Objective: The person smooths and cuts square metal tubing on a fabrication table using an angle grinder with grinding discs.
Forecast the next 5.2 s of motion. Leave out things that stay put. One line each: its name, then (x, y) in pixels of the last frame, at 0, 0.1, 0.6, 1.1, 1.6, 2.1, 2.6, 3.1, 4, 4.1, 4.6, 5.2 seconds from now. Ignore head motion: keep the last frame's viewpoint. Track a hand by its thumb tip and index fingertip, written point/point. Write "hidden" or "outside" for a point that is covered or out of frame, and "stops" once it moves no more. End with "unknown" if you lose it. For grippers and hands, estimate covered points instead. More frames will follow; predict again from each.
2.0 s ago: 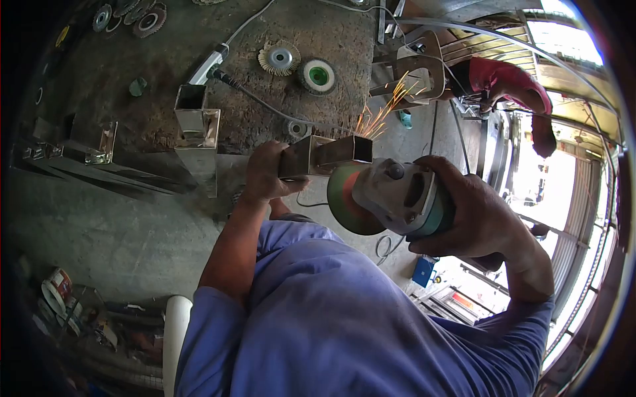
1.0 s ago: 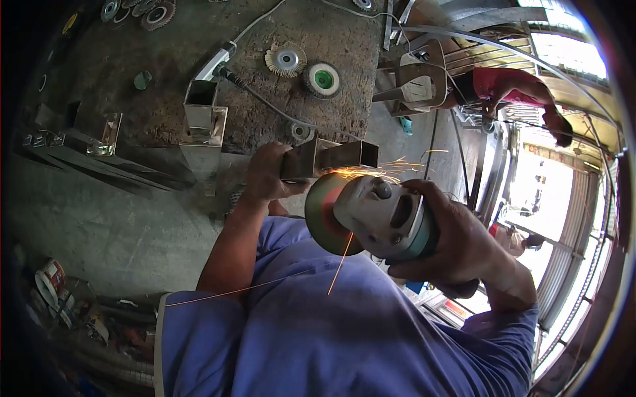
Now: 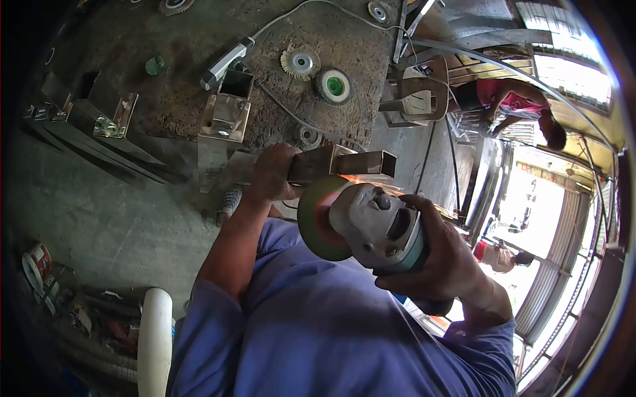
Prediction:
angle grinder: (382, 230) (379, 230) (384, 231) (391, 232) (395, 231) (380, 230) (458, 285) (445, 317) (402, 284) (401, 271) (406, 234) (409, 222)
square steel tube leg: (330, 164) (330, 164) (330, 163) (329, 164) (329, 163) (330, 158) (323, 165) (329, 188) (321, 158) (321, 155) (317, 157) (317, 160)
left hand: (312, 184)/(300, 153) (312, 181)/(299, 152) (314, 187)/(300, 155) (312, 184)/(301, 155) (312, 185)/(301, 155) (309, 178)/(297, 151) (314, 193)/(294, 154) (311, 217)/(316, 175) (320, 186)/(301, 155) (318, 185)/(302, 152) (310, 185)/(298, 150) (310, 187)/(296, 150)
right hand: (384, 290)/(398, 197) (381, 289)/(397, 197) (385, 285)/(403, 201) (392, 283)/(412, 203) (396, 282)/(415, 203) (384, 285)/(398, 199) (457, 320)/(469, 249) (443, 341)/(454, 288) (392, 325)/(423, 260) (396, 313)/(422, 247) (409, 285)/(424, 207) (417, 270)/(424, 188)

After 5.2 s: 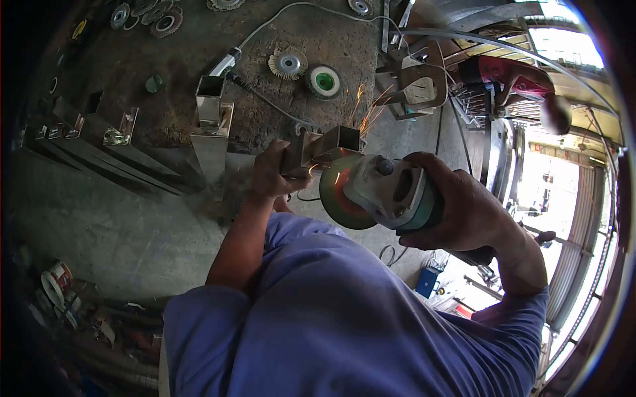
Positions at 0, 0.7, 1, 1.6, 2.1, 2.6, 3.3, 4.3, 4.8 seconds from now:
angle grinder: (396, 197) (386, 201) (362, 203) (359, 206) (364, 206) (373, 206) (373, 205) (378, 213) (406, 256)
right hand: (410, 246)/(407, 161) (399, 252)/(398, 171) (371, 261)/(379, 173) (367, 265)/(376, 174) (371, 265)/(381, 175) (379, 263)/(388, 176) (383, 259)/(385, 174) (386, 268)/(390, 184) (401, 302)/(421, 230)

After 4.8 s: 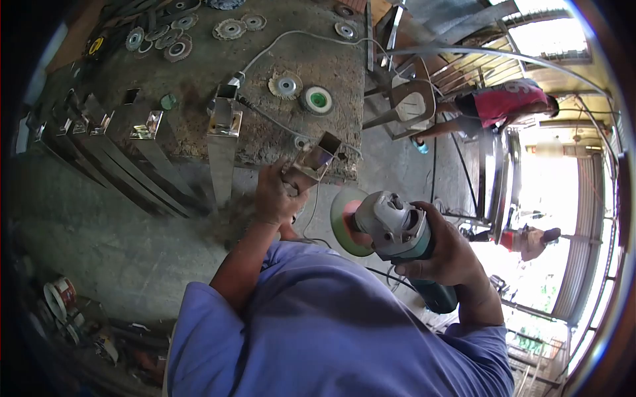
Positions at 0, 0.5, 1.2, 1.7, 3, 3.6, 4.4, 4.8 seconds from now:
angle grinder: (397, 230) (373, 217) (359, 200) (419, 228) (431, 289) (433, 277) (438, 278) (445, 292)
square steel tube leg: (308, 167) (304, 166) (307, 160) (309, 158) (173, 146) (197, 141) (152, 142) (152, 142)
left hand: (306, 187)/(287, 158) (301, 191)/(285, 162) (298, 184)/(285, 161) (300, 187)/(288, 163) (201, 176)/(173, 173) (210, 168)/(183, 169) (273, 178)/(257, 155) (224, 149)/(211, 136)
right hand: (398, 275)/(409, 207) (378, 263)/(387, 192) (369, 250)/(369, 173) (422, 271)/(423, 189) (460, 300)/(442, 260) (461, 289)/(440, 248) (464, 294)/(443, 249) (458, 304)/(448, 263)

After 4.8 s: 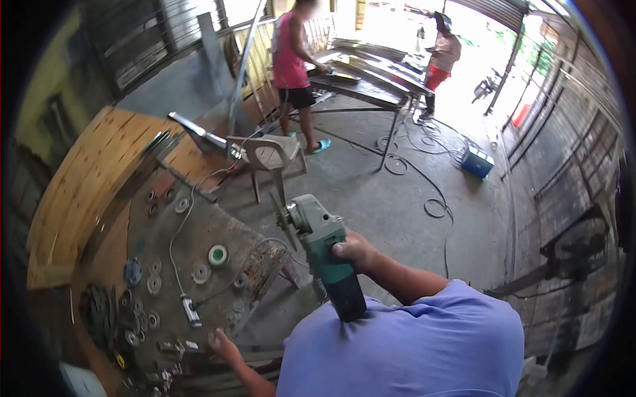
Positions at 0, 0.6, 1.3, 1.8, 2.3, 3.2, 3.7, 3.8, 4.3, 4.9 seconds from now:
angle grinder: (326, 253) (325, 246) (320, 271) (278, 295) (264, 288) (253, 192) (279, 155) (273, 154) (255, 157) (262, 172)
left hand: (218, 330)/(209, 332) outside outside outside outside (212, 273)/(207, 278) (187, 309)/(191, 314) (188, 309)/(188, 316) (191, 290)/(189, 310) (252, 243)/(247, 247)
right hand: (336, 249)/(309, 237) (336, 229)/(302, 230) (322, 255)/(303, 255) (279, 279)/(261, 282) (263, 270)/(247, 279) (261, 177)/(239, 191) (290, 143)/(266, 156) (279, 142)/(256, 156) (263, 140)/(244, 160) (270, 156)/(248, 175)

